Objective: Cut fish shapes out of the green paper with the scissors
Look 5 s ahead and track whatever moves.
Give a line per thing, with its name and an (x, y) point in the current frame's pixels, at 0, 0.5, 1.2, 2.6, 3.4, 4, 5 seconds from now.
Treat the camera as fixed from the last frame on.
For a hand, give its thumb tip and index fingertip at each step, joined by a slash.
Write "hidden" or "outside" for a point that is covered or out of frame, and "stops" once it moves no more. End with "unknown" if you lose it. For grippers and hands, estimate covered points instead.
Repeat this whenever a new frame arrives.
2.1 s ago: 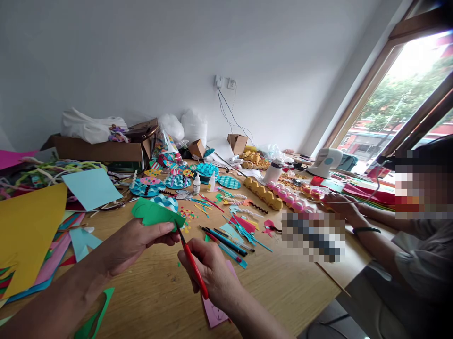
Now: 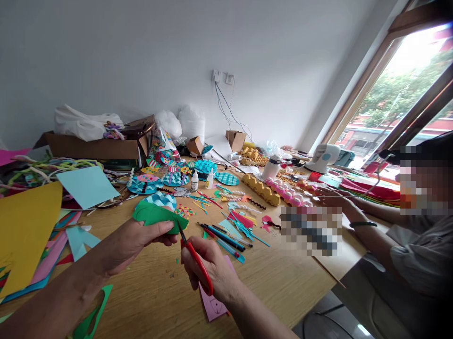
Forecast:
green paper fish cutout: (160, 215) (160, 215) (160, 218) (166, 218) (172, 222) (173, 222) (169, 225)
left hand: (179, 225)/(178, 231) (178, 226)/(176, 232) (175, 225)/(174, 231) (179, 218)/(162, 228) (184, 221)/(175, 233) (187, 221)/(176, 234) (179, 225)/(165, 239)
right hand: (173, 252)/(187, 266) (172, 253)/(188, 267) (175, 256)/(187, 266) (175, 253)/(185, 266) (177, 244)/(186, 263) (177, 243)/(187, 262) (173, 250)/(186, 267)

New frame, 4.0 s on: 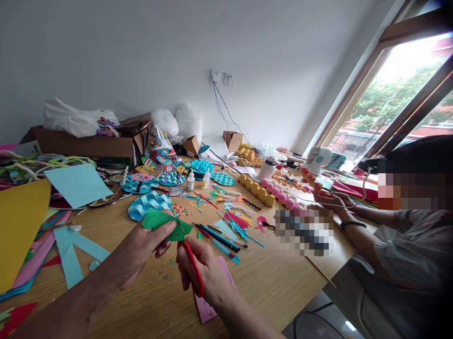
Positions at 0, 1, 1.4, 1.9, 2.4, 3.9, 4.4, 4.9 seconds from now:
left hand: (182, 222)/(170, 235) (173, 225)/(158, 240) (179, 224)/(161, 239) (182, 222)/(172, 235) (179, 223)/(169, 234) (175, 230)/(161, 236) (177, 228)/(166, 233) (177, 227)/(166, 237)
right hand: (172, 244)/(181, 263) (167, 251)/(180, 268) (169, 250)/(181, 267) (179, 243)/(182, 265) (172, 250)/(184, 268) (167, 256)/(186, 271) stops

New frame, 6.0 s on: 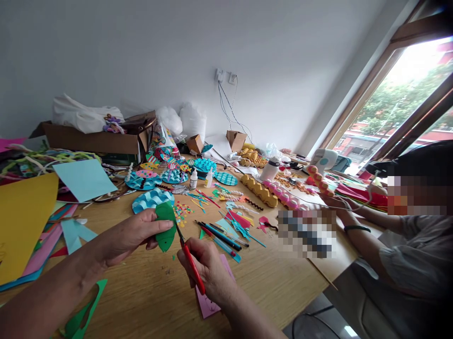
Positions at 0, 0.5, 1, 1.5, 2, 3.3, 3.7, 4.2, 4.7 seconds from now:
green paper fish cutout: (165, 226) (168, 226) (170, 228) (170, 228) (170, 231) stops
left hand: (180, 224)/(169, 231) (182, 219)/(169, 232) (183, 221)/(169, 236) (184, 221)/(171, 238) (182, 224)/(170, 235) (183, 222)/(171, 238) stops
right hand: (177, 253)/(189, 266) (171, 249)/(186, 264) (175, 247)/(189, 265) (174, 247)/(188, 263) (171, 248)/(186, 264) (173, 245)/(190, 263) (175, 243)/(188, 262) (175, 242)/(178, 266) (173, 242)/(183, 263)

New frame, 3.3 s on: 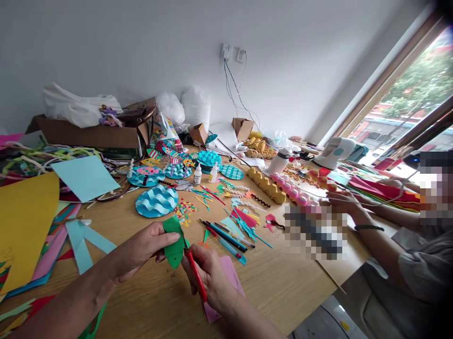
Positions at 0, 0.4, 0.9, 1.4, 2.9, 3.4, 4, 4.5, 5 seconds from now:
green paper fish cutout: (174, 242) (175, 242) (177, 244) (175, 243) (143, 211) (154, 202) (156, 186) (136, 176) (140, 178)
red-handled scissors: (192, 263) (192, 262) (192, 264) (190, 259) (188, 187) (183, 184) (192, 178) (171, 219) (169, 216)
left hand: (185, 233)/(174, 248) (183, 231)/(177, 245) (188, 233)/(177, 248) (187, 232)/(176, 249) (155, 212)/(149, 212) (155, 199)/(155, 206) (166, 186)/(166, 196) (151, 176)/(150, 183) (154, 176)/(154, 181)
right hand: (176, 256)/(194, 272) (178, 254)/(192, 271) (178, 253)/(182, 274) (176, 252)/(187, 271) (165, 198)/(180, 197) (168, 196)/(176, 188) (172, 181)/(181, 181) (162, 216)/(172, 228) (154, 213)/(165, 226)

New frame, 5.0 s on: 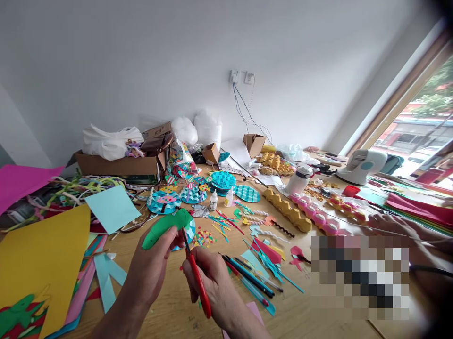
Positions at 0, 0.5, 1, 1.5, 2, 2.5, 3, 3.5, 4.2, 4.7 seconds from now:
green paper fish cutout: (166, 227) (170, 230) (172, 230) (172, 231) (173, 232) (175, 230) stops
red-handled scissors: (193, 266) (194, 266) (195, 266) (195, 266) (198, 266) (202, 269) (204, 270) stops
left hand: (179, 225)/(178, 228) (183, 227)/(182, 228) (184, 229)/(183, 229) (185, 229)/(184, 230) (187, 229)/(188, 229) (189, 230)/(188, 228) (189, 230)/(189, 229) (190, 229)/(190, 231) stops
right hand: (179, 264)/(190, 279) (178, 256)/(191, 275) (178, 256)/(192, 277) (180, 255)/(190, 278) (182, 257)/(196, 277) (189, 261)/(200, 280) (193, 266)/(206, 281) stops

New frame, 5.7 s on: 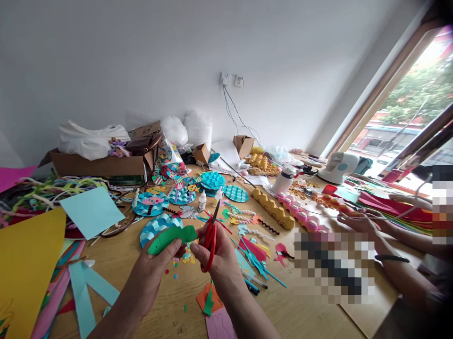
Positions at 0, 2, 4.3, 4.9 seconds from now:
green paper fish cutout: (171, 237) (182, 267) (121, 228) (147, 242)
red-handled scissors: (212, 232) hidden (181, 253) (193, 220)
left hand: (182, 236)/(182, 233) (177, 246)/(178, 254) (128, 211)/(119, 213) (153, 221)/(151, 231)

